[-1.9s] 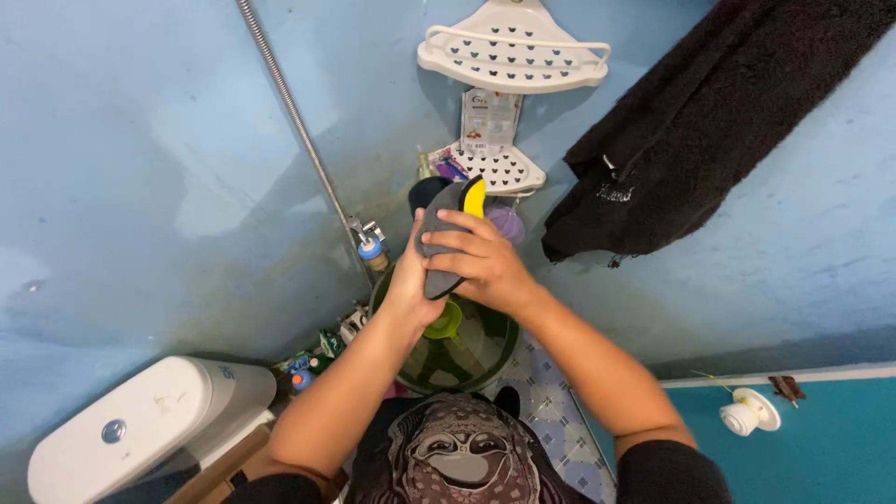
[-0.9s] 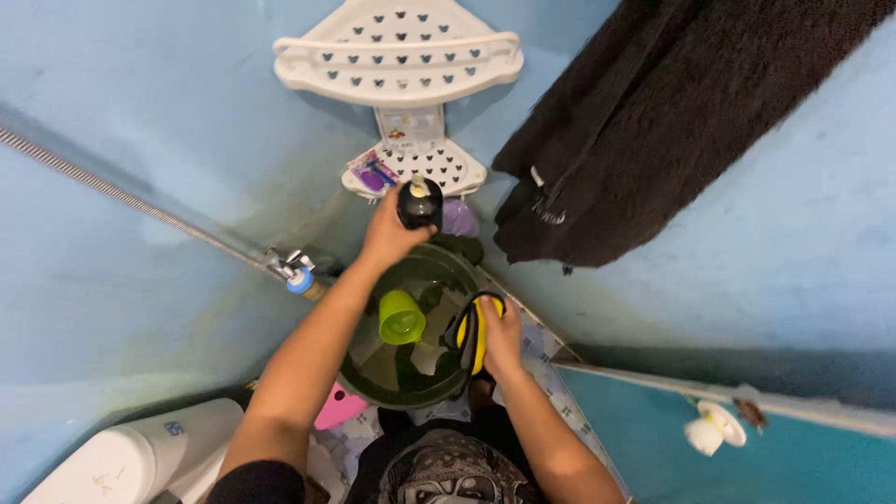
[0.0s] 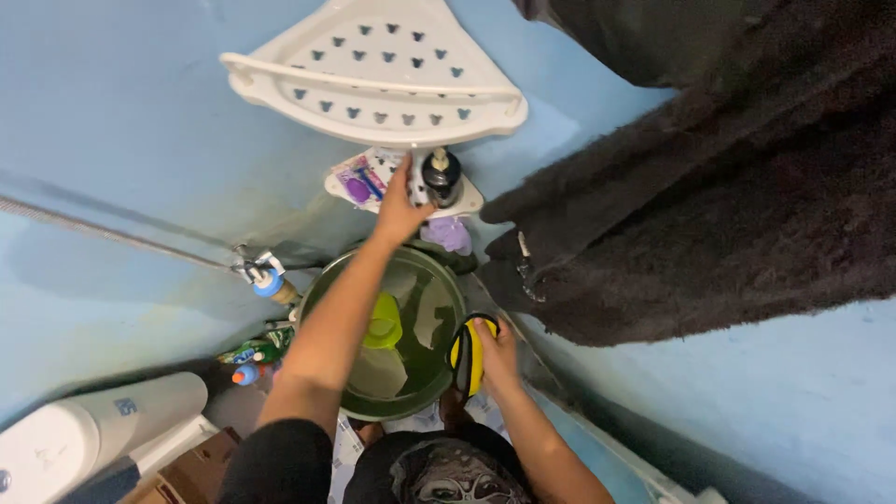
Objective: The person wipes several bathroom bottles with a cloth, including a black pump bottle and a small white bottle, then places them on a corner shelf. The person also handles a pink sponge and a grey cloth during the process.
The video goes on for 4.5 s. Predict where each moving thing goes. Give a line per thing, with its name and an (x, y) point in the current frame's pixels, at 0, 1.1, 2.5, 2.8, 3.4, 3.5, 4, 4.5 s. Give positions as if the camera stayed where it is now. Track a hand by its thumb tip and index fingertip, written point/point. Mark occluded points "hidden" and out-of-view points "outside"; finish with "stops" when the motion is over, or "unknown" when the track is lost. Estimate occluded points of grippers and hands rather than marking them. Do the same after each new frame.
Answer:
black pump bottle: (441, 176) (426, 199) stops
grey and yellow cloth: (469, 357) outside outside outside outside outside outside outside
left hand: (436, 208)/(410, 157) outside outside outside outside outside (199, 496)/(202, 493) outside
right hand: (479, 320)/(474, 318) outside outside outside outside outside outside outside

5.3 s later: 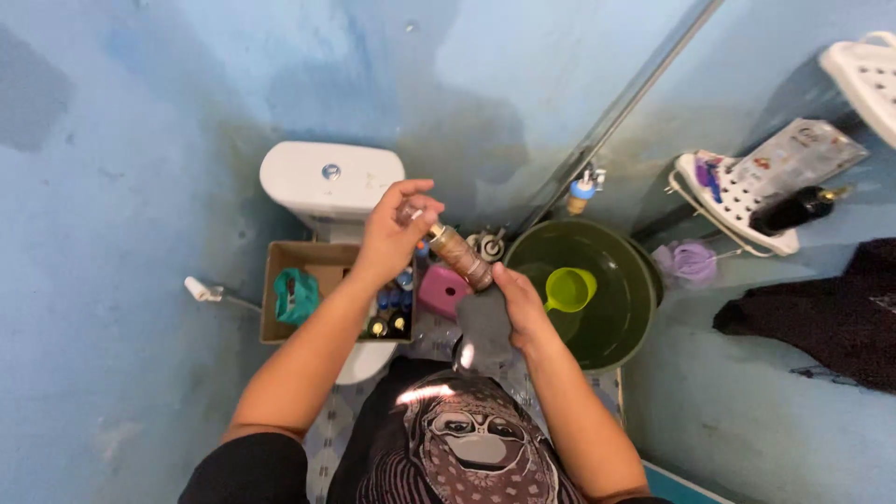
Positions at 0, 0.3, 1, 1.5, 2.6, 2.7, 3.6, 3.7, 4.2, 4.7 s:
grey and yellow cloth: (484, 325) (481, 336) (510, 356) (570, 306) (518, 256) (515, 252) (514, 291) (516, 286) (538, 272) (483, 275)
brown spray bottle: (456, 253) (495, 251) (527, 258) (492, 282) hidden hidden (506, 239) (498, 226) (488, 248) (478, 218)
left hand: (435, 218)/(431, 191) (471, 169)/(488, 177) (520, 254)/(533, 229) (492, 302)/(493, 252) (503, 286)/(509, 267) (498, 276)/(505, 252) (509, 233)/(507, 204) (511, 236)/(493, 195) (494, 236)/(503, 216) (461, 208)/(494, 196)
right hand: (496, 265)/(474, 276) (528, 270)/(495, 263) (556, 291)/(524, 265) (619, 298)/(598, 285) (546, 249)/(534, 228) (535, 258)/(533, 234) (515, 292)/(518, 245) (517, 297)/(532, 242) (530, 268)/(541, 240) (482, 298)/(481, 266)

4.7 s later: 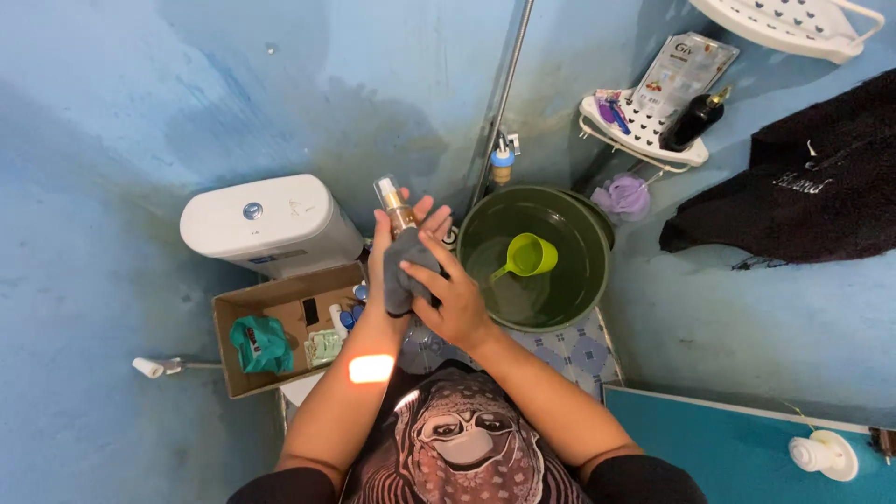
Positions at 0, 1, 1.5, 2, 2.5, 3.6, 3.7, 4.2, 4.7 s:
grey and yellow cloth: (410, 270) (473, 255) (510, 281) (576, 319) (596, 267) (590, 267) (589, 270) (570, 259) (468, 319)
brown spray bottle: (399, 216) (429, 227) (521, 229) (621, 252) (626, 194) (653, 98) (655, 98) (665, 119) (665, 119)
left hand: (377, 212)/(406, 190) (393, 205)/(428, 186) (502, 243)/(505, 191) (610, 273)/(595, 220) (626, 216)/(619, 184) (645, 117)/(656, 89) (642, 118)/(654, 84) (529, 231)/(527, 224) (455, 323)/(448, 315)
right hand: (417, 292)/(405, 262) (485, 236)/(476, 221) (513, 259)/(495, 249) (601, 281)/(573, 287) (613, 241)/(609, 246) (619, 251)/(604, 257) (617, 253)/(602, 259) (586, 245)/(581, 240) (481, 331)/(470, 287)

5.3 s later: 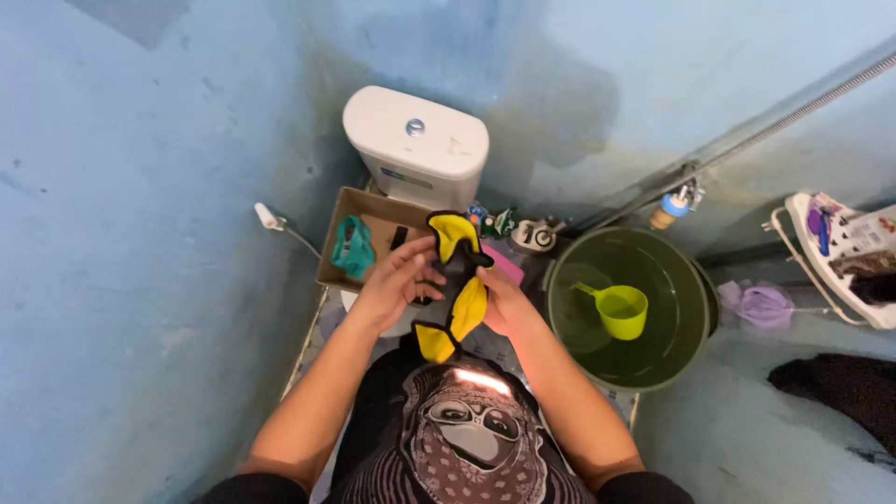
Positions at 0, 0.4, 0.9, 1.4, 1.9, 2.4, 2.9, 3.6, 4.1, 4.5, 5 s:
grey and yellow cloth: (455, 284) (429, 271) (462, 283) (488, 303) (496, 229) (469, 313) (485, 270) (512, 318) (497, 322) (491, 308) (491, 337)
left hand: (415, 253)/(434, 239) (381, 232)/(381, 213) (440, 298)/(437, 283) (454, 316)/(450, 280) (476, 241)/(478, 172) (458, 283)/(465, 277) (456, 258)/(466, 247) (448, 307)/(448, 318) (436, 291)/(463, 279) (456, 286)/(479, 284) (462, 328)/(464, 310)
right hand: (478, 269)/(463, 259) (455, 261)/(437, 253) (473, 306)/(470, 283) (510, 290)/(505, 273) (536, 215)/(536, 202) (499, 280)/(479, 281) (515, 267)/(508, 255) (535, 325)/(540, 309) (532, 307)/(534, 291) (523, 280)/(518, 261) (522, 318)/(478, 314)

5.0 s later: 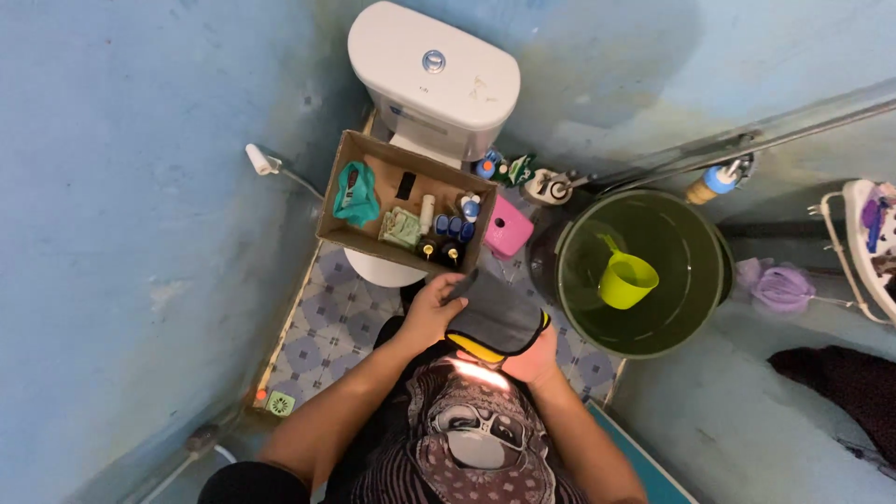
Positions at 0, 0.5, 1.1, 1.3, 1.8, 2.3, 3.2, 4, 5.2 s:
grey and yellow cloth: (496, 316) (468, 284) (476, 292) (478, 295) (507, 262) (570, 387) (633, 380) (621, 330) (613, 347)
small white bottle: (427, 213) (427, 213) (425, 213) (418, 208) (461, 223) (541, 366) (575, 370) (571, 319) (526, 319)
left hand: (465, 302)/(469, 281) (425, 210)/(429, 213) (434, 212)/(417, 217) (431, 206)/(410, 198) (461, 237)/(458, 210) (540, 394)/(542, 360) (582, 379)/(593, 354) (582, 330)/(576, 317) (525, 332)/(539, 310)
right hand: (531, 302)/(485, 294) (479, 295)/(480, 289) (488, 306)/(490, 302) (490, 308)/(488, 304) (504, 286)/(504, 275) (554, 400)/(559, 375) (610, 386)/(620, 374) (627, 322)/(625, 311) (624, 384)/(614, 328)

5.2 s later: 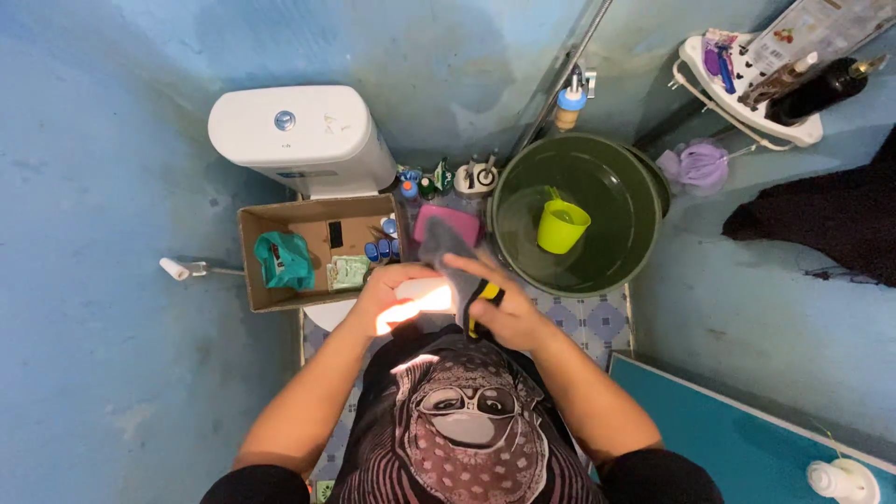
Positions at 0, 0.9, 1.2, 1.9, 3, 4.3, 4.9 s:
grey and yellow cloth: (462, 276) (449, 316) (495, 295) (508, 292) (511, 289) (506, 272) (473, 300)
small white bottle: (424, 293) (429, 305) (462, 298) (472, 293) (478, 283) (474, 298) (437, 264)
left hand: (423, 304)/(435, 281) (420, 275)/(453, 277) (455, 275)/(465, 259) (483, 426)/(474, 399) (535, 432)/(527, 367) (457, 316)/(458, 287) (460, 270)/(448, 250)
right hand: (479, 303)/(461, 260) (430, 349)/(438, 299) (457, 333)/(482, 292) (461, 324)/(498, 287) (464, 311)/(504, 282) (473, 332)/(474, 286) (445, 307)/(450, 276)

